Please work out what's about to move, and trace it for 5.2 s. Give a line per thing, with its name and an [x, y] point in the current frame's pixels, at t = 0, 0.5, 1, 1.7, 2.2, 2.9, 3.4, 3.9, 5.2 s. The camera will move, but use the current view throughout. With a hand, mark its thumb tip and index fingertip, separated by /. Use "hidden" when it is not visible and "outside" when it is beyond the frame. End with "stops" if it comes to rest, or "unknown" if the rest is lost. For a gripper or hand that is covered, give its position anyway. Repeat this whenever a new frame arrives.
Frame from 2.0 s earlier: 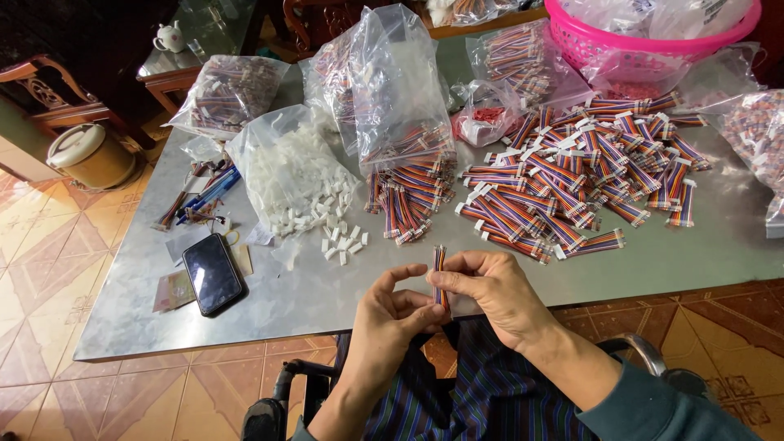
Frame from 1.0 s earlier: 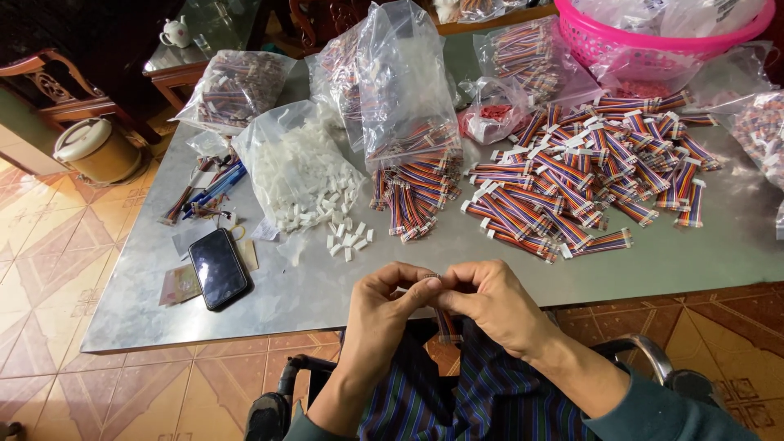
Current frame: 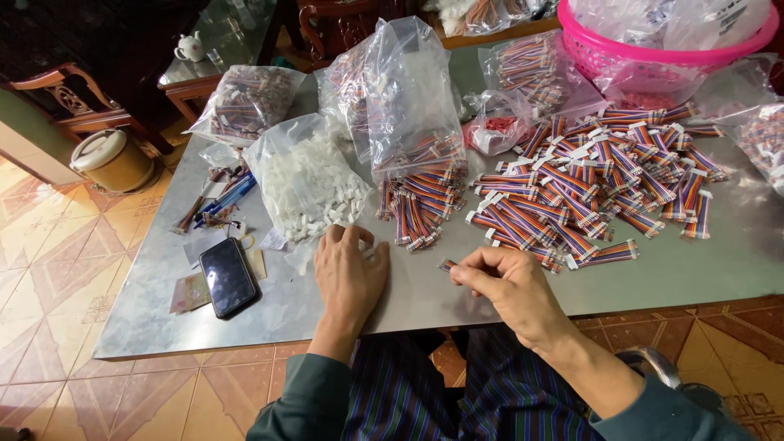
multicolored ribbon cable: [456, 267] [453, 266] [447, 272] [449, 277] [448, 282] [459, 286] [458, 285] [459, 286] [445, 283]
small white plastic connector: hidden [415, 267] [427, 267] [432, 272] [435, 279] [444, 283] [442, 285] [443, 284] hidden
left hand: [383, 247]/[368, 245] [423, 277]/[420, 258] [423, 269]/[429, 261] [426, 270]/[434, 263] [429, 274]/[439, 267] [442, 289]/[445, 274] [443, 290]/[446, 275] [440, 290]/[445, 276] [432, 274]/[440, 291]
right hand: [450, 270]/[451, 277] [453, 270]/[459, 284] [449, 276]/[444, 281] [449, 279]/[447, 287] [448, 283]/[455, 299] [450, 292]/[459, 302] [449, 289]/[456, 301] [451, 290]/[457, 300] [440, 284]/[443, 298]

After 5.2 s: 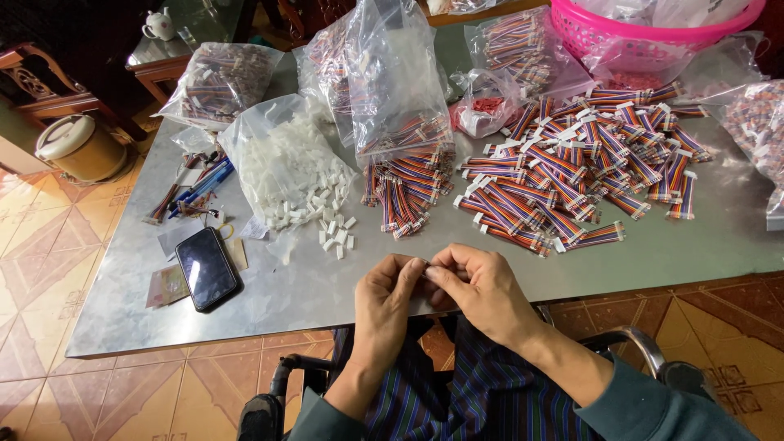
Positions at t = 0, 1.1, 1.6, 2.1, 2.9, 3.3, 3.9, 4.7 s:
multicolored ribbon cable: [431, 269] hidden hidden [492, 229] [492, 229] [492, 229] [492, 229] hidden
multicolored ribbon cable: hidden [388, 203] [419, 224] [417, 223] [435, 265] [442, 296] [457, 317] [444, 258]
left hand: [418, 260]/[427, 277] [386, 219]/[381, 209] [421, 251]/[409, 223] [416, 251]/[404, 217] [436, 291]/[415, 252] [426, 275]/[425, 265] [442, 280]/[437, 285] [358, 242]/[344, 242]
right hand: [427, 270]/[429, 284] [467, 243]/[463, 230] [428, 254]/[427, 249] [428, 248]/[416, 256] [425, 271]/[420, 271] [425, 279]/[433, 293] [433, 294]/[443, 309] [436, 261]/[438, 269]

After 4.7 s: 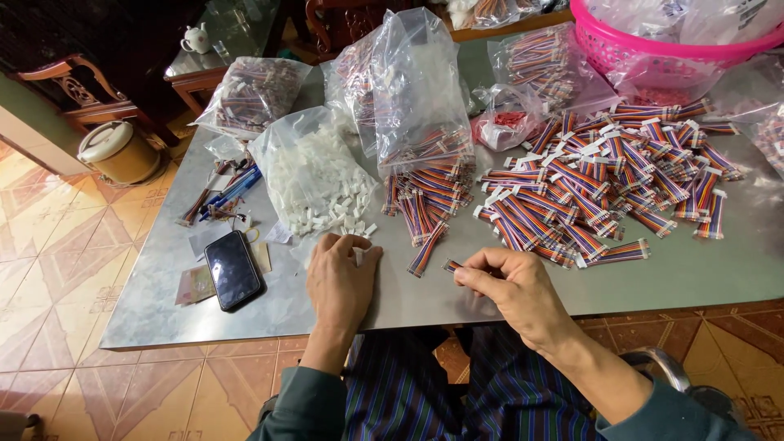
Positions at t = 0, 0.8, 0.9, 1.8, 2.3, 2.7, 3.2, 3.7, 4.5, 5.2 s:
multicolored ribbon cable: [463, 269] [465, 266] [465, 267] [458, 279] [463, 278] [462, 277] [471, 278] [456, 274] [454, 274] [447, 265]
small white plastic connector: hidden [436, 263] [436, 260] [445, 273] [451, 274] [448, 275] [450, 277] [441, 270] hidden hidden
left hand: [378, 250]/[365, 250] [433, 261]/[432, 259] [431, 260]/[436, 255] [442, 269]/[446, 263] [449, 279]/[448, 266] [446, 280]/[447, 267] [447, 280]/[450, 266] [435, 265]/[442, 269] [434, 262]/[442, 275] [436, 256]/[443, 267]
right hand: [455, 272]/[457, 280] [457, 268]/[461, 275] [458, 270]/[460, 277] [461, 281]/[469, 299] [467, 281]/[475, 296] [466, 275]/[465, 294] [458, 287]/[468, 295] [447, 284]/[447, 282] stops

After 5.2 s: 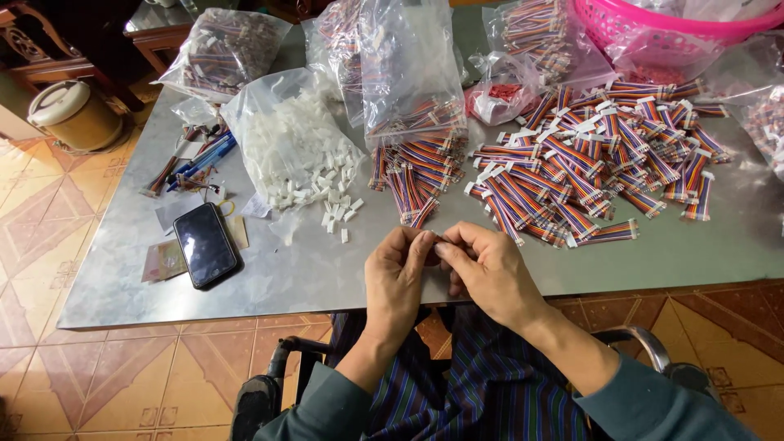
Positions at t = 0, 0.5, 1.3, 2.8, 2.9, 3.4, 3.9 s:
multicolored ribbon cable: [423, 214] [419, 222] [424, 221] [444, 284] [446, 285] [456, 283] [434, 251]
left hand: [428, 232]/[434, 243] [410, 254]/[408, 230] [424, 251]/[415, 223] [436, 250]/[431, 248] [441, 251]/[435, 251] [437, 249]/[432, 254] [417, 239]/[418, 248]
right hand: [438, 246]/[435, 258] [499, 177]/[503, 165] [419, 241]/[419, 239] [410, 265]/[413, 269] [416, 266]/[418, 273] [433, 269]/[438, 282] [427, 248]/[423, 260]

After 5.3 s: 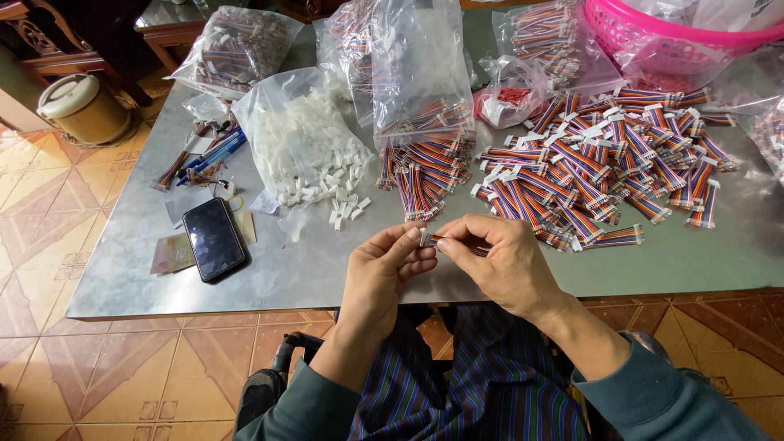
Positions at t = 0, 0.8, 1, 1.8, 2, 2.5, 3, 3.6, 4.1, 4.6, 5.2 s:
small white plastic connector: [424, 236] [431, 243] [440, 245] [434, 247] [436, 248] [433, 249] [432, 248] hidden hidden hidden hidden
left hand: [417, 231]/[423, 228] [424, 237]/[429, 230] [428, 245]/[429, 232] [427, 252]/[432, 237] [432, 251]/[435, 237] [429, 252]/[429, 241] [425, 238]/[431, 243] [427, 238]/[434, 249] [442, 210]/[410, 205] [406, 208]/[399, 204] [377, 189]/[381, 164]
right hand: [440, 242]/[440, 249] [444, 242]/[452, 263] [448, 246]/[454, 264] [445, 246]/[444, 255] [445, 251]/[448, 262] [444, 256]/[446, 266] [434, 251]/[433, 259] [435, 257]/[434, 264] [485, 210]/[486, 188] [475, 230]/[477, 213] [418, 252]/[417, 213]

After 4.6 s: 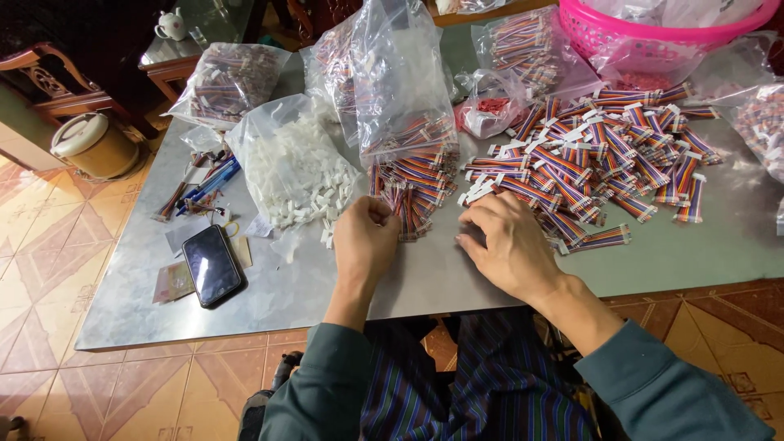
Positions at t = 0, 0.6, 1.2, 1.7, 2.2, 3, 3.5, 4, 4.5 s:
multicolored ribbon cable: hidden hidden [426, 249] [434, 276] [432, 303] [419, 255] [431, 251] [426, 257] [426, 257]
left hand: [395, 222]/[388, 219] [363, 206]/[366, 182] [422, 281]/[404, 241] [428, 284]/[419, 255] [421, 271]/[421, 272] [425, 260]/[414, 255] [362, 221]/[355, 216] [416, 260]/[412, 250] [405, 252]/[415, 243]
right hand: [463, 239]/[464, 223] [408, 265]/[405, 226] [417, 275]/[417, 274] [426, 268]/[424, 269] [419, 286]/[416, 292] [422, 258]/[418, 267] [431, 250]/[431, 259] [424, 258]/[427, 269] [424, 260]/[426, 266]

